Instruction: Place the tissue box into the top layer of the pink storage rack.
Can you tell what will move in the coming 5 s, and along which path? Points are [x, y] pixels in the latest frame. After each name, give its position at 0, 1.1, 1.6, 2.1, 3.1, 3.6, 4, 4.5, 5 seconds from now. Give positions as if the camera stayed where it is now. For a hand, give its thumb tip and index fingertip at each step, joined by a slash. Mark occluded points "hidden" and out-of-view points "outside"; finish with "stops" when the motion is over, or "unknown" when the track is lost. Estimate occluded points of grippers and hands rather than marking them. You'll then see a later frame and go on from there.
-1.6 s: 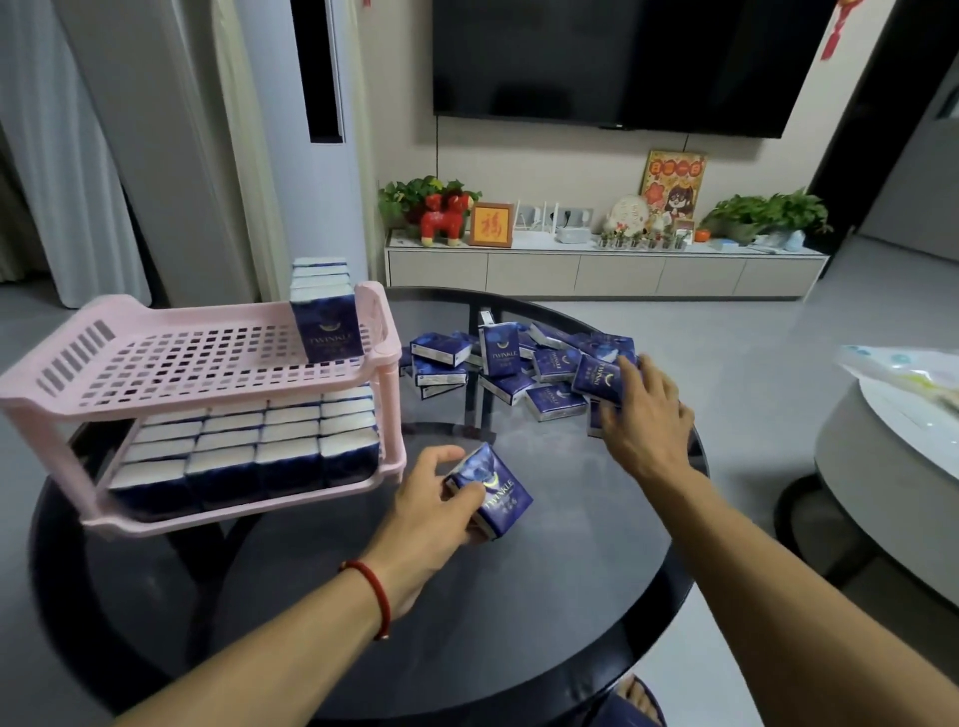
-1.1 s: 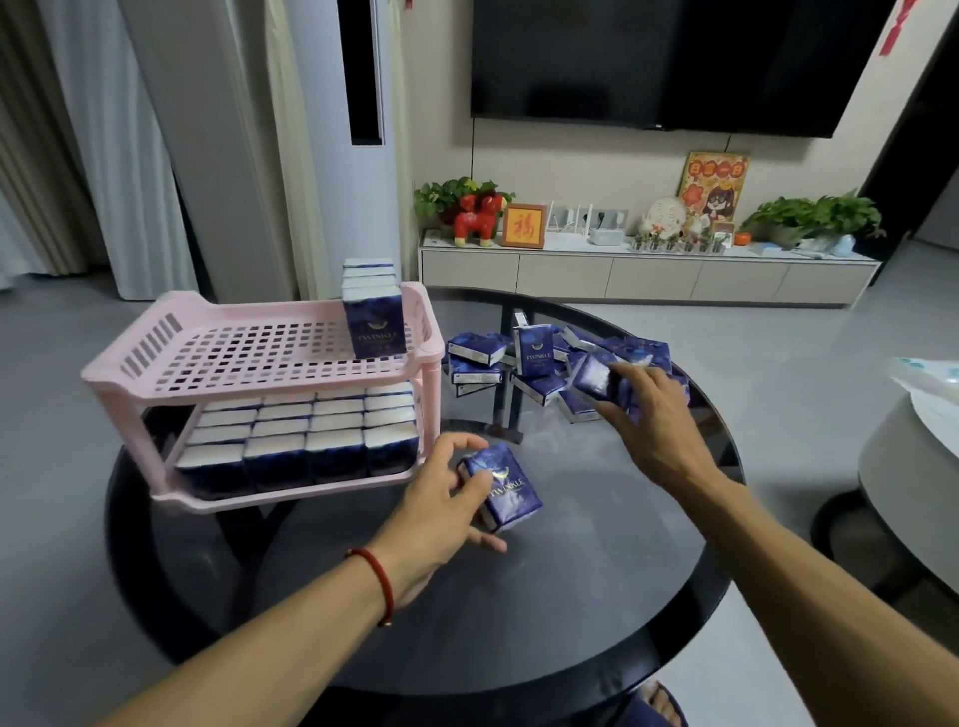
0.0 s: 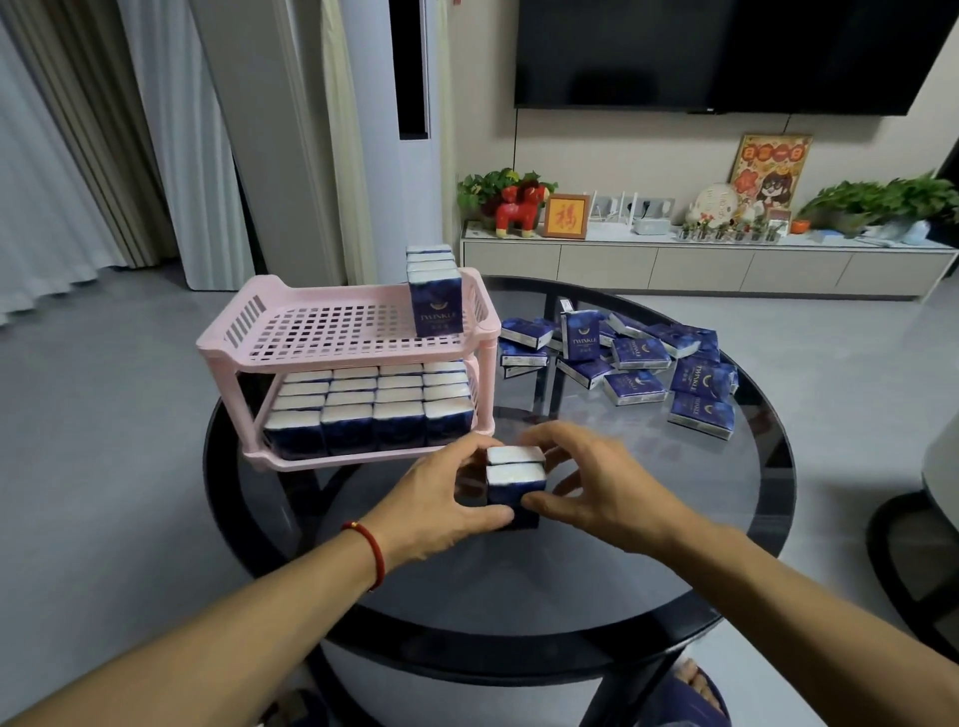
blue tissue pack: [514, 456] [420, 264] [440, 276] [435, 277] [435, 279] [435, 279] hidden hidden hidden
blue tissue pack: [515, 492] [427, 304] [446, 312] [438, 312] [440, 316] [440, 316] hidden hidden hidden
blue tissue pack: [701, 414] [701, 414] [701, 414] [701, 414] [690, 424] [532, 453] [429, 325] [439, 310] [435, 316]
left hand: [515, 516]/[510, 453] [426, 312]/[420, 261] [445, 317]/[431, 260] [435, 329]/[439, 265] [404, 307]/[372, 242] [510, 457]/[521, 398] [421, 345]/[412, 283] [432, 328]/[421, 274] [416, 308]/[417, 272]
right hand: [528, 494]/[520, 439] [519, 398]/[513, 365] [519, 396]/[513, 354] [454, 348]/[459, 276] [676, 443]/[677, 413] [537, 483]/[518, 415] [507, 367]/[501, 287] [469, 340]/[451, 252] [450, 343]/[443, 274]

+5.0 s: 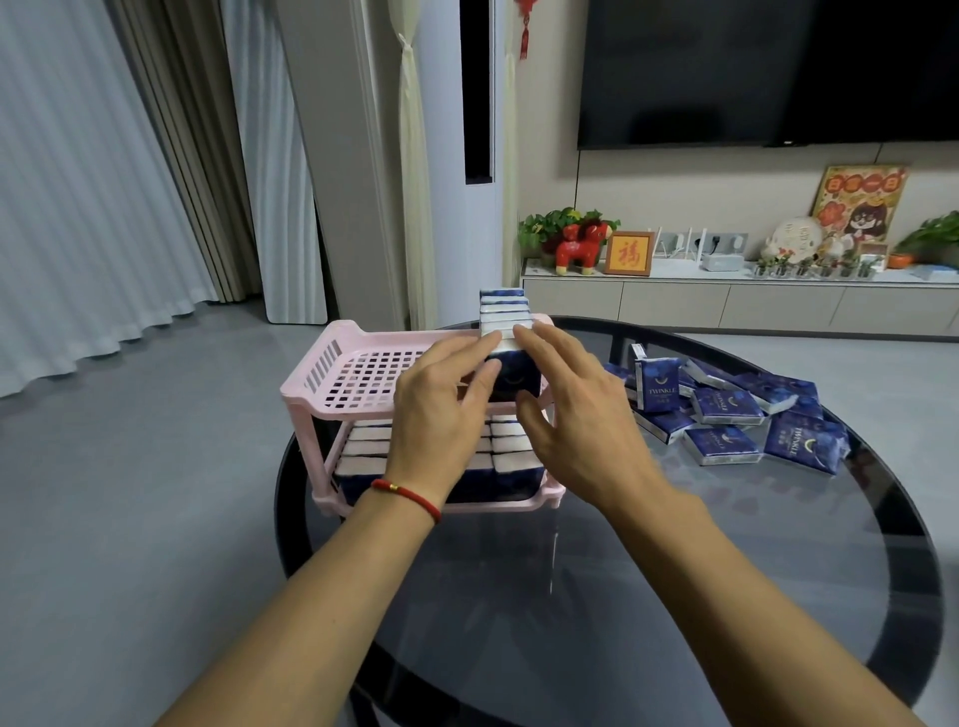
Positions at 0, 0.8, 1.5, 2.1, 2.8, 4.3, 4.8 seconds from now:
blue tissue pack: [722, 445] [722, 445] [682, 504] [640, 522] [612, 498] [434, 292] [461, 298]
blue tissue pack: [806, 441] [806, 441] [806, 441] [754, 467] [632, 543] [438, 330] [459, 329]
left hand: [492, 360]/[493, 324] [505, 386]/[473, 319] [654, 499]/[630, 482] [626, 518]/[638, 478] [629, 519]/[620, 484] [438, 344]/[444, 295] [458, 353]/[470, 297]
right hand: [524, 397]/[519, 326] [620, 424]/[633, 387] [666, 538]/[680, 486] [737, 480]/[748, 453] [629, 565]/[637, 527] [545, 450]/[553, 431] [541, 455]/[540, 441]

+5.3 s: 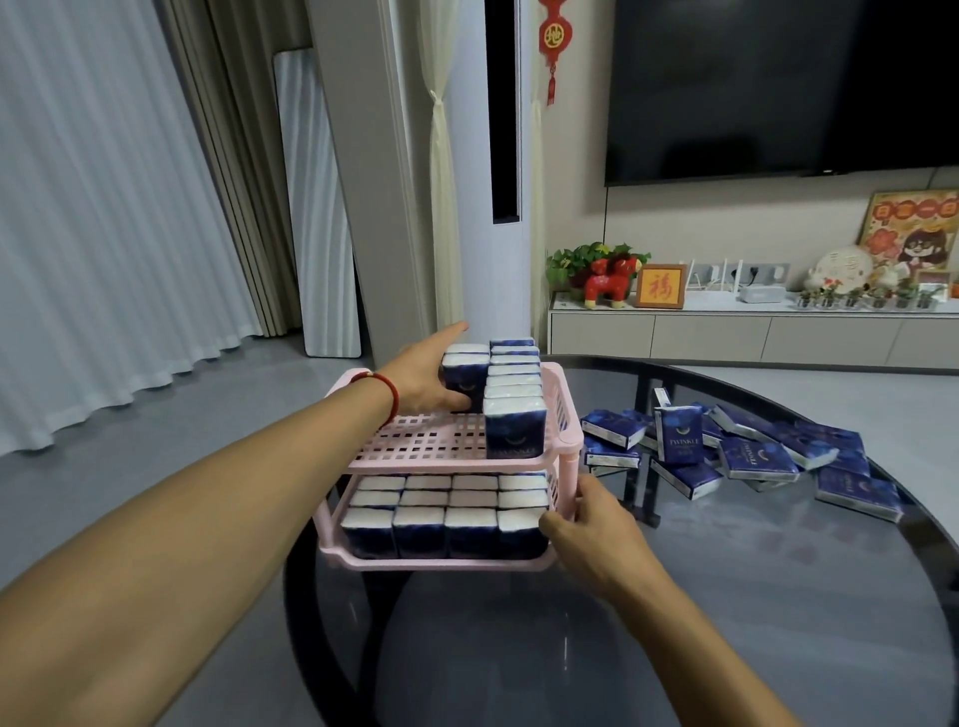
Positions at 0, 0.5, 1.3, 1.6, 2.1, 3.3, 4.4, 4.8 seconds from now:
blue tissue pack: [613, 427] [613, 427] [617, 434] [629, 468] [599, 604] [541, 573] [401, 352] [455, 368]
blue tissue pack: [611, 453] [611, 453] [611, 453] [611, 453] [611, 453] [570, 609] [409, 397] [456, 407]
left hand: [470, 407]/[466, 321] [472, 405]/[454, 314] [549, 604]/[601, 577] [569, 615]/[607, 597] [591, 586]/[590, 558] [567, 622]/[565, 537] [415, 414]/[420, 344] [453, 417]/[465, 362]
right hand: [546, 516]/[552, 491] [608, 511]/[615, 490] [619, 471]/[631, 443] [624, 487]/[650, 457] [627, 543]/[614, 524] [564, 659]/[588, 577] [608, 516]/[577, 528] [605, 516]/[584, 533]

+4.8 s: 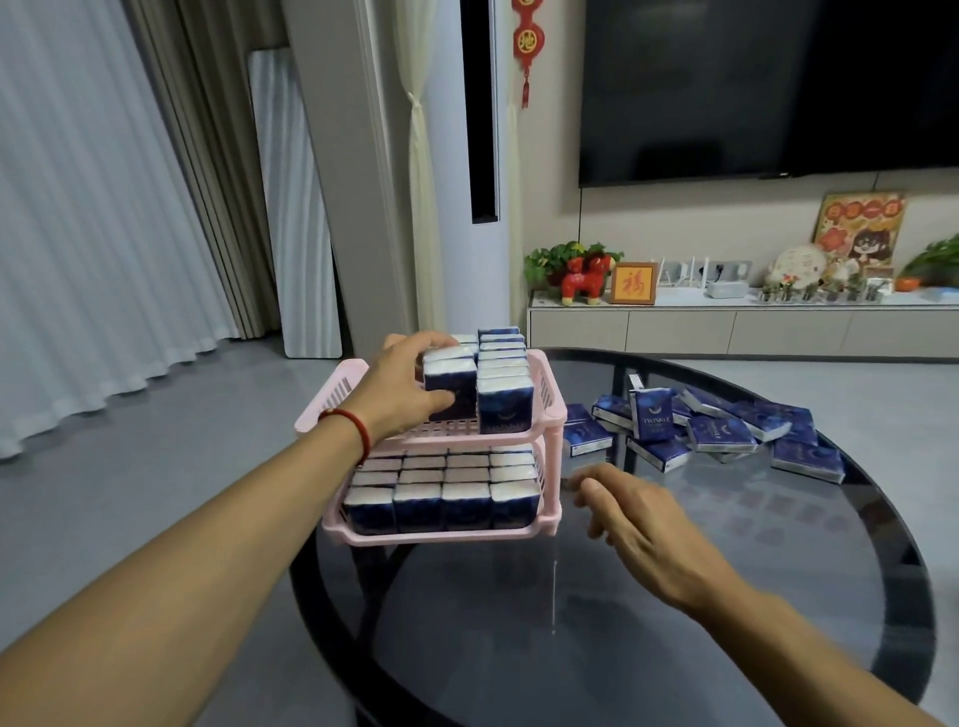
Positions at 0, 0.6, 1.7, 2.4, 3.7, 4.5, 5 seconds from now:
blue tissue pack: [652, 414] [652, 414] [652, 414] [652, 414] [639, 473] [631, 539] [609, 553]
blue tissue pack: [721, 433] [721, 433] [721, 433] [721, 433] [721, 433] [710, 445] [638, 564]
left hand: [447, 399]/[457, 348] [457, 418]/[456, 325] [467, 401]/[467, 345] [451, 396]/[440, 299] [617, 507]/[613, 502] [617, 532]/[591, 494] [640, 591]/[626, 519]
right hand: [588, 477]/[570, 496] [547, 493]/[549, 445] [542, 478]/[545, 466] [546, 479]/[547, 454] [619, 490]/[640, 445] [693, 465]/[727, 424] [644, 623]/[623, 524]

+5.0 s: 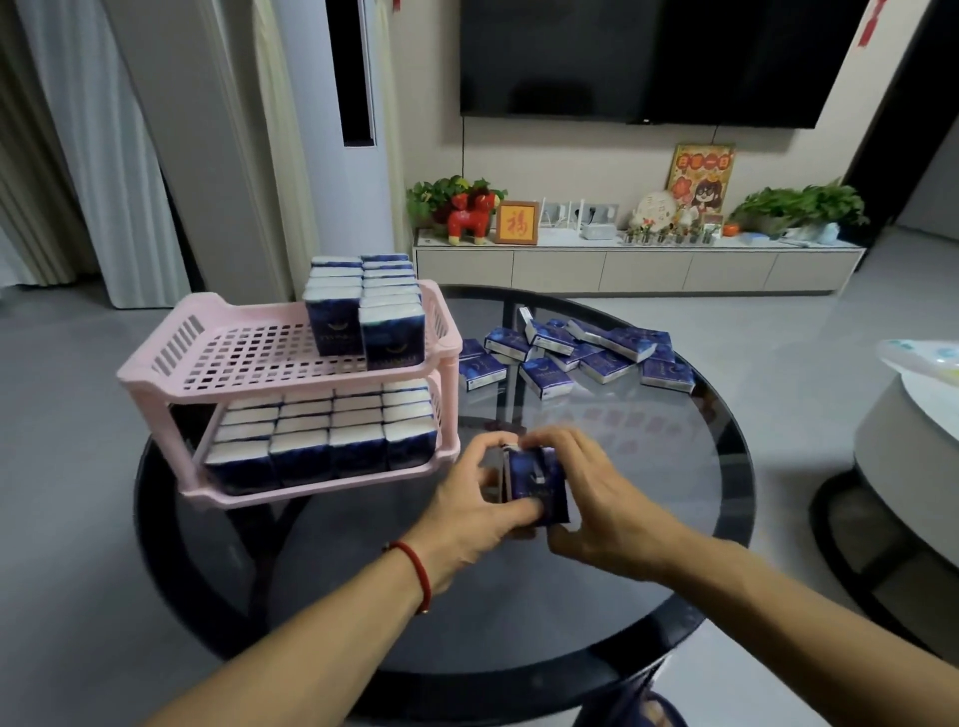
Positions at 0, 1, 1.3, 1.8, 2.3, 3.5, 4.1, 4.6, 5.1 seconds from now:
blue tissue pack: [511, 477] [425, 425] [299, 325] [326, 289] [334, 295] stops
blue tissue pack: [538, 483] [432, 476] [305, 380] [324, 332] [331, 333] [328, 325] stops
left hand: [540, 506]/[526, 442] [432, 484]/[429, 416] [317, 401]/[301, 319] [328, 349]/[326, 282] [340, 360]/[357, 257] [350, 363]/[347, 252] [354, 367]/[347, 259] [348, 365]/[334, 245] [382, 390]/[392, 353]
right hand: [544, 534]/[524, 448] [461, 428]/[467, 390] [443, 414]/[466, 359] [440, 416]/[445, 389] [445, 408]/[448, 402] [444, 411]/[447, 396] [381, 322]/[395, 281] [409, 326]/[430, 262] [537, 402]/[553, 363]

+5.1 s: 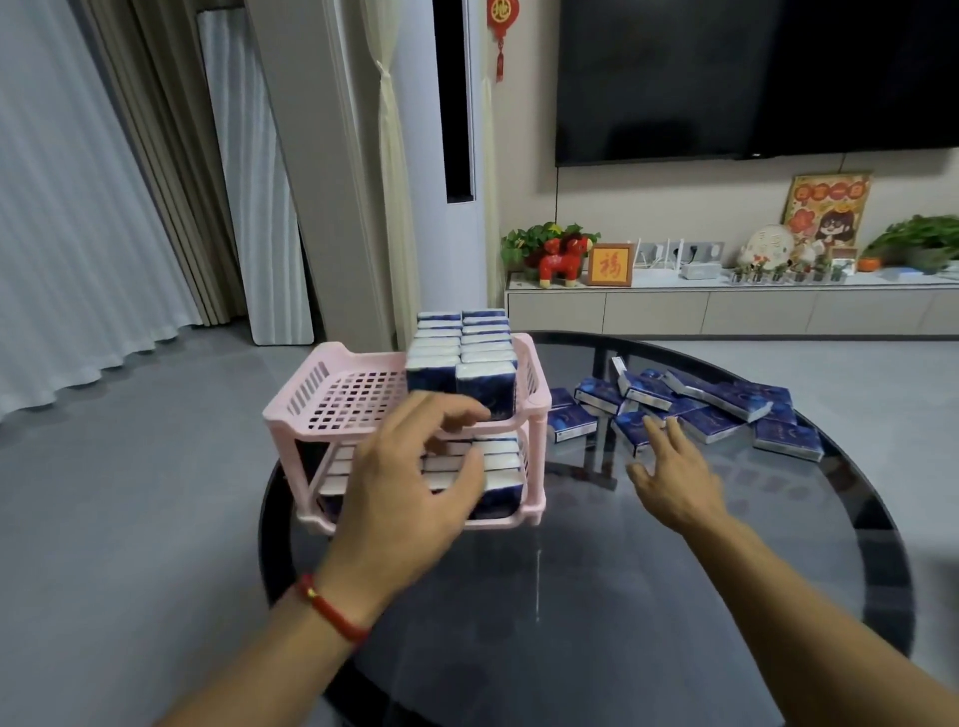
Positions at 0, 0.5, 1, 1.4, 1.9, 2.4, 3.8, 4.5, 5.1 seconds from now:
blue tissue pack: [635, 430] [627, 451] [470, 456] [423, 394] [434, 395] [433, 396] [423, 394] stops
blue tissue pack: [571, 421] [571, 421] [571, 421] [571, 421] [571, 421] [571, 421] [571, 421] [608, 488] [588, 529]
left hand: [476, 449]/[487, 415] [547, 534]/[560, 516] [456, 459]/[451, 404] [395, 400]/[409, 358] [419, 396]/[431, 352] [405, 363]/[413, 322] [541, 485]/[574, 488] [583, 529]/[579, 506] [575, 517]/[583, 506]
right hand: [630, 460]/[649, 419] [620, 470]/[645, 460] [525, 499]/[538, 454] [482, 423]/[476, 357] [483, 401]/[481, 360] [490, 342]/[484, 318] [601, 470]/[591, 437] [610, 493]/[617, 477] [647, 420]/[649, 376]

